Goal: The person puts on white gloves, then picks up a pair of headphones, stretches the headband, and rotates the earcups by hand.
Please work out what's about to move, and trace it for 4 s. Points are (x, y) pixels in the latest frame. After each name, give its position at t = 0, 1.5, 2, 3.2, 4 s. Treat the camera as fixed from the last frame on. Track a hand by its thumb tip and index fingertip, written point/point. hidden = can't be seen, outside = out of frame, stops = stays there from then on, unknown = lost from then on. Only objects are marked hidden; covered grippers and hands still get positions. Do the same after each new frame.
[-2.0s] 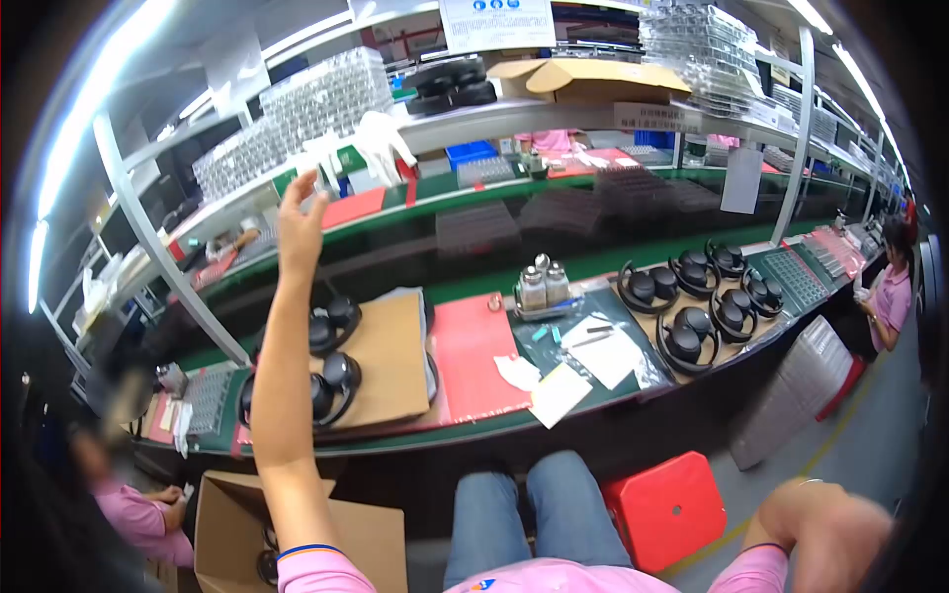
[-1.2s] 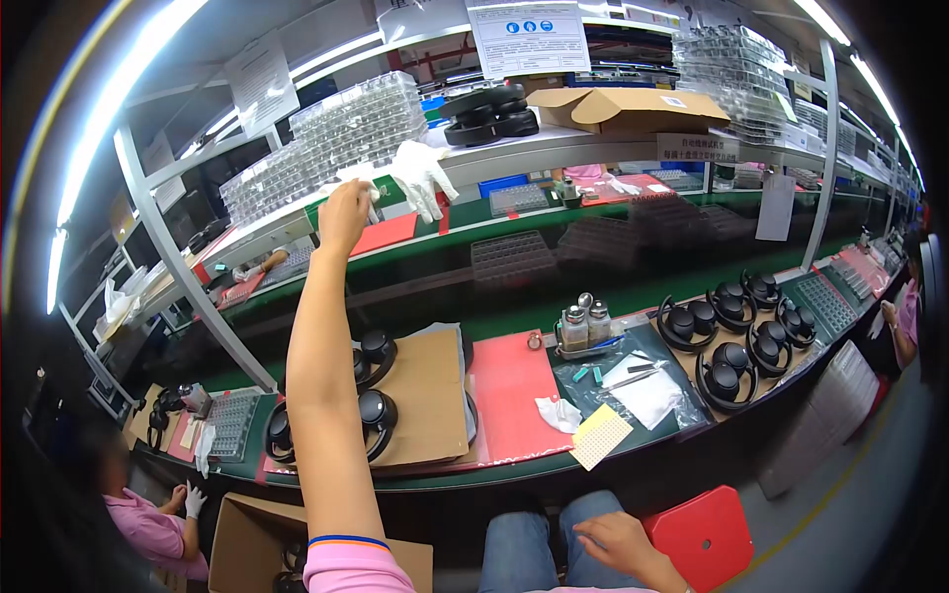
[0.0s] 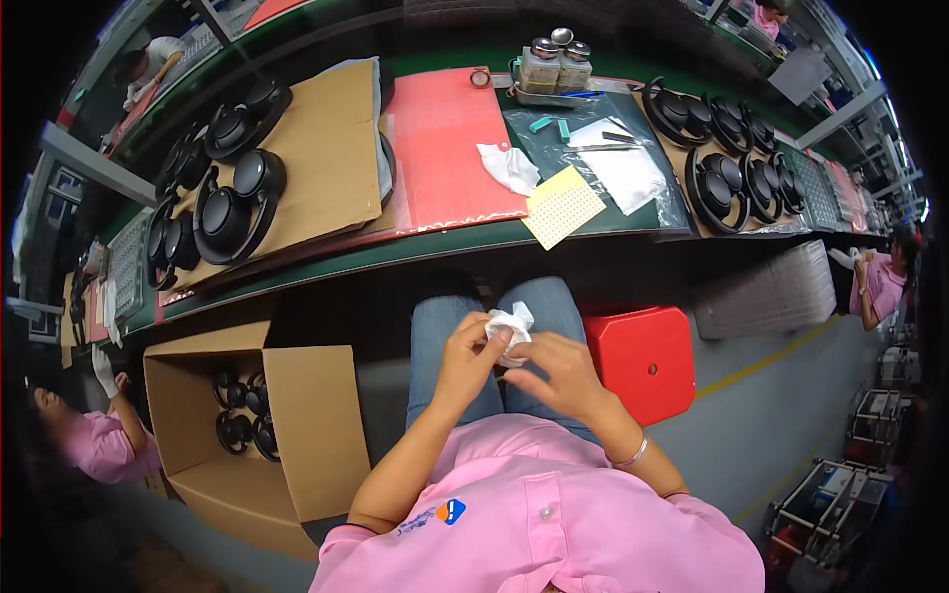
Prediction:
white glove: (510, 328) (498, 314) (499, 318) (496, 288) (531, 326)
left hand: (501, 340)/(502, 326) (523, 344)/(516, 345) (522, 350)/(516, 352) (503, 303)/(496, 322) (517, 330)/(527, 324)
right hand: (522, 362)/(516, 342) (512, 309)/(495, 307) (518, 311)/(502, 311) (471, 261)/(454, 260) (533, 344)/(531, 339)

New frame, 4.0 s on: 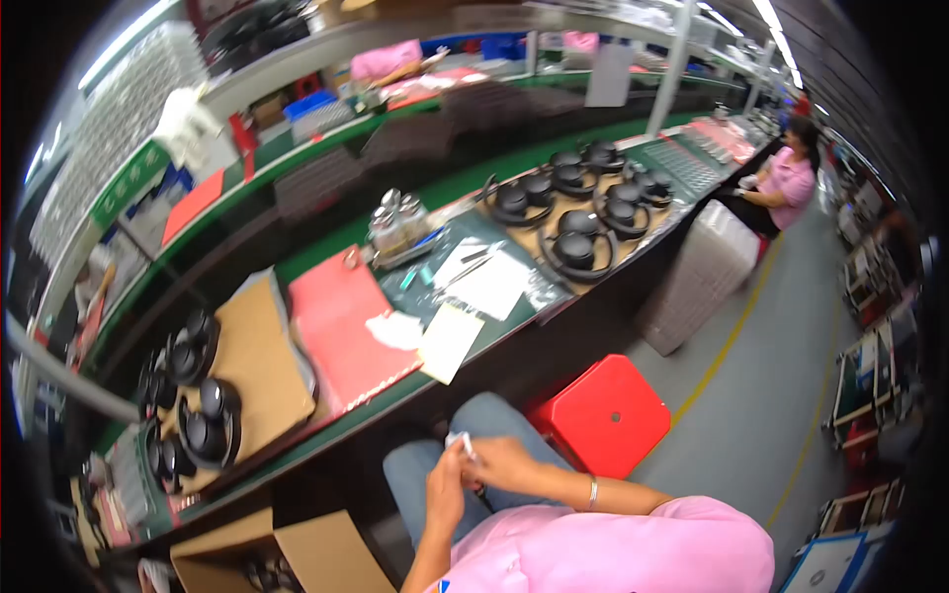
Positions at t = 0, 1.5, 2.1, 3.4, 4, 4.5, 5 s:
white glove: (461, 445) (448, 453) (485, 424) (399, 343) stops
white glove: (185, 126) hidden hidden (306, 272) (446, 460) (469, 463) (467, 469)
left hand: (446, 453)/(459, 444) (439, 446)/(465, 448) (486, 475)/(496, 493) (285, 276)/(290, 246) (406, 469)/(404, 454) (468, 454)/(460, 436) (449, 462)/(464, 466)
right hand: (466, 457)/(467, 454) (457, 472)/(452, 465) (460, 432)/(458, 445) (469, 388)/(451, 379) (471, 450)/(459, 431) (460, 450)/(452, 443) (473, 432)/(470, 430)

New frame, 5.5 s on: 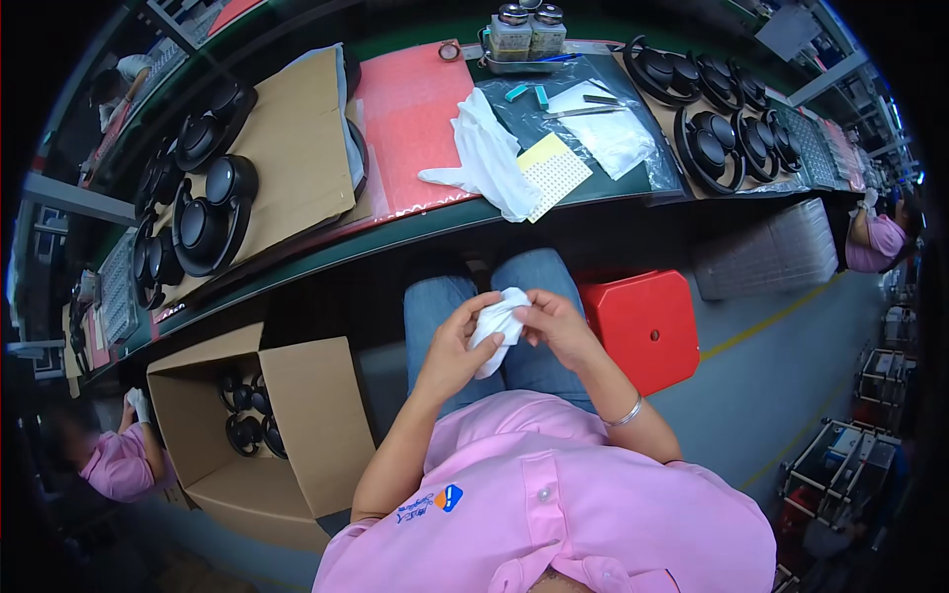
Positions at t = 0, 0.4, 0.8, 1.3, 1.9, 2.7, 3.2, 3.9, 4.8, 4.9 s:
white glove: (497, 325) (464, 335) (481, 352) (520, 323) (521, 326) (541, 299) (490, 310) (513, 311) (511, 283) (509, 282)
left hand: (505, 330)/(500, 300) (461, 342)/(463, 329) (480, 346)/(492, 329) (490, 346)/(493, 339) (528, 329)/(515, 331) (527, 329)/(521, 316) (473, 318)/(467, 308) (538, 353)/(529, 347) (527, 323)/(516, 324) (527, 321)/(515, 321)
right hand: (515, 309)/(512, 309) (564, 270)/(561, 269) (503, 319)/(496, 296) (553, 262)/(549, 282) (509, 283)/(517, 292) (549, 282)/(545, 256) (522, 322)/(500, 314) (529, 296)/(512, 300) (516, 269)/(496, 270) (508, 263)/(489, 264)

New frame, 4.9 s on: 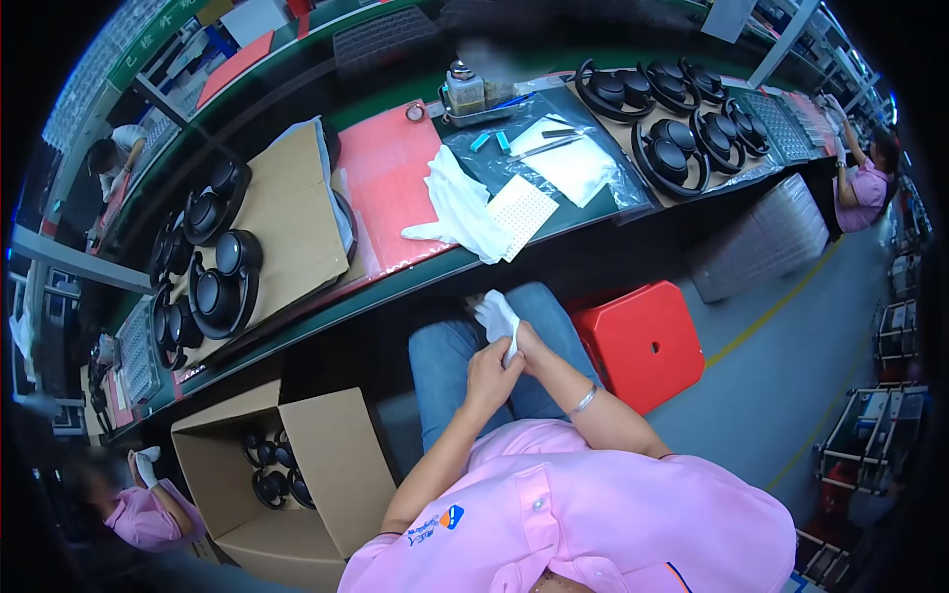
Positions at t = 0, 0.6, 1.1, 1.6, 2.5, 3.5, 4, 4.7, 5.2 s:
white glove: (498, 319) (481, 319) (496, 318) (513, 336) (485, 331) (487, 359) (494, 348) stops
left hand: (518, 352)/(508, 353) (499, 349)/(493, 356) (534, 353)/(521, 354) (540, 367)/(531, 368) (490, 342)/(490, 356) (486, 357)/(491, 342) (485, 357)/(480, 344) (477, 364)/(471, 345) (484, 361)/(482, 358)
right hand: (496, 302)/(480, 305) (469, 300)/(453, 310) (496, 291)/(468, 284) (520, 298)/(479, 318) (464, 308)/(449, 310) (495, 359)/(492, 357) (500, 353)/(499, 347) (519, 343)/(518, 336) (508, 349)/(505, 342)

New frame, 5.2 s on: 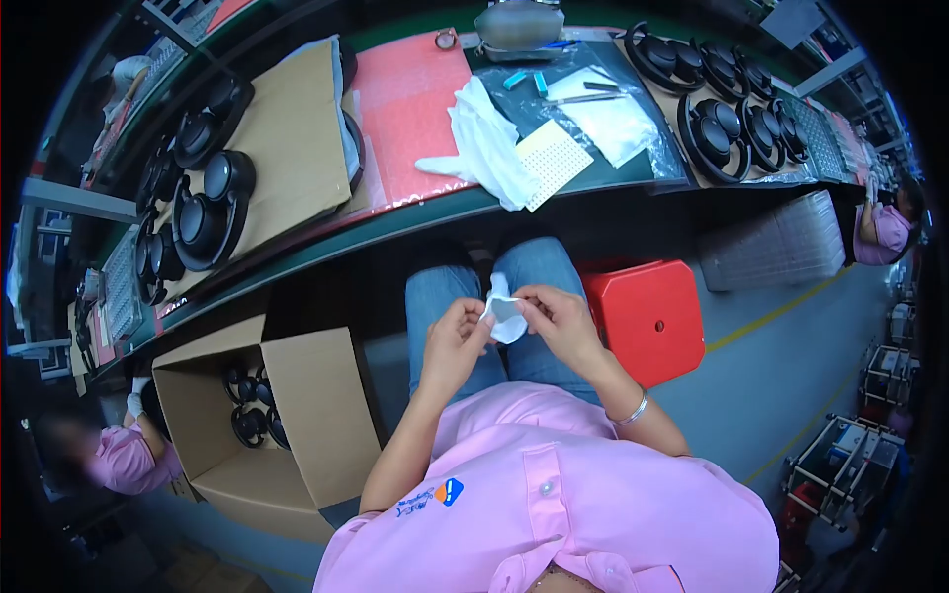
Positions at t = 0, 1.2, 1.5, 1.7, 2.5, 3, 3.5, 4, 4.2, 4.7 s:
white glove: (503, 310) (552, 291) (536, 280) (484, 303) (479, 288) (478, 299) (459, 286) (455, 311) (447, 290) (469, 303)
left hand: (490, 317)/(489, 313) (513, 352)/(521, 361) (485, 332)/(491, 325) (465, 322)/(467, 316) (487, 324)/(491, 314) (480, 333)/(482, 325) (451, 286)/(459, 274) (457, 255)/(460, 242) (430, 222)/(453, 210) (502, 266)/(493, 243)
right hand: (519, 308)/(517, 300) (525, 301)/(507, 314) (525, 272)/(500, 284) (501, 330)/(504, 340) (497, 305)/(493, 298) (490, 319)/(484, 309) (465, 333)/(469, 328) (455, 379)/(458, 371) (468, 365)/(473, 357) (458, 409)/(470, 405)

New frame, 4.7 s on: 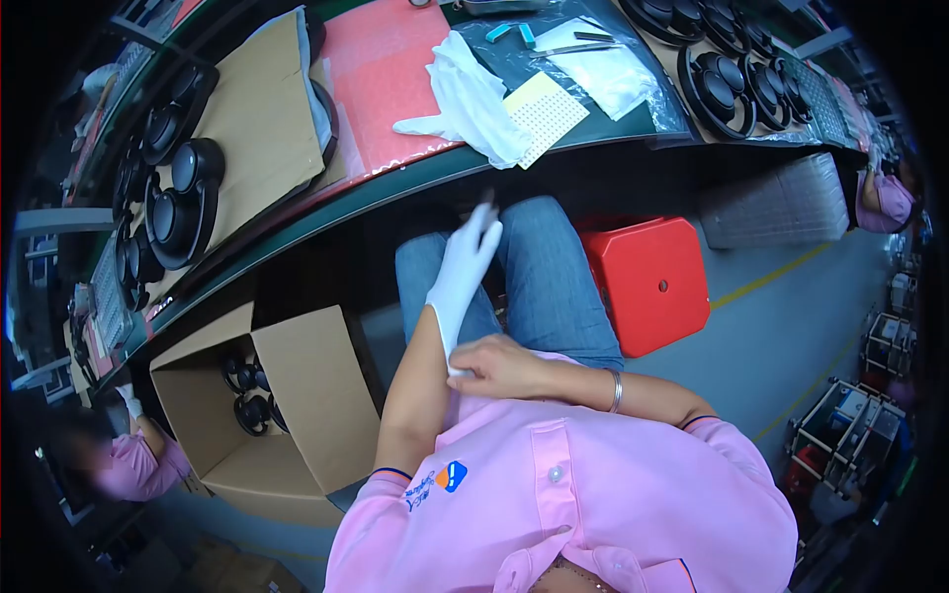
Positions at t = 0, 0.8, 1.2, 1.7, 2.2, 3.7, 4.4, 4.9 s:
white glove: (472, 104) (472, 104) (472, 104) (472, 104) (537, 57) (487, 258) (490, 255) (495, 246)
white glove: (463, 271) (469, 268) (484, 282) (452, 254) (460, 302) (478, 336) (484, 333) (495, 336)
left hand: (496, 229)/(484, 205) (510, 278)/(493, 257) (505, 295)/(496, 274) (478, 225)/(480, 247) (483, 250)/(499, 263) (510, 292)/(505, 297) (521, 296)/(511, 295) (534, 296)/(517, 299)
right hand: (457, 386)/(470, 381) (435, 331)/(434, 329) (421, 339)/(413, 328) (436, 324)/(425, 309) (584, 47)/(567, 12) (507, 259)/(494, 272) (491, 219)/(445, 224) (494, 193)/(473, 198)

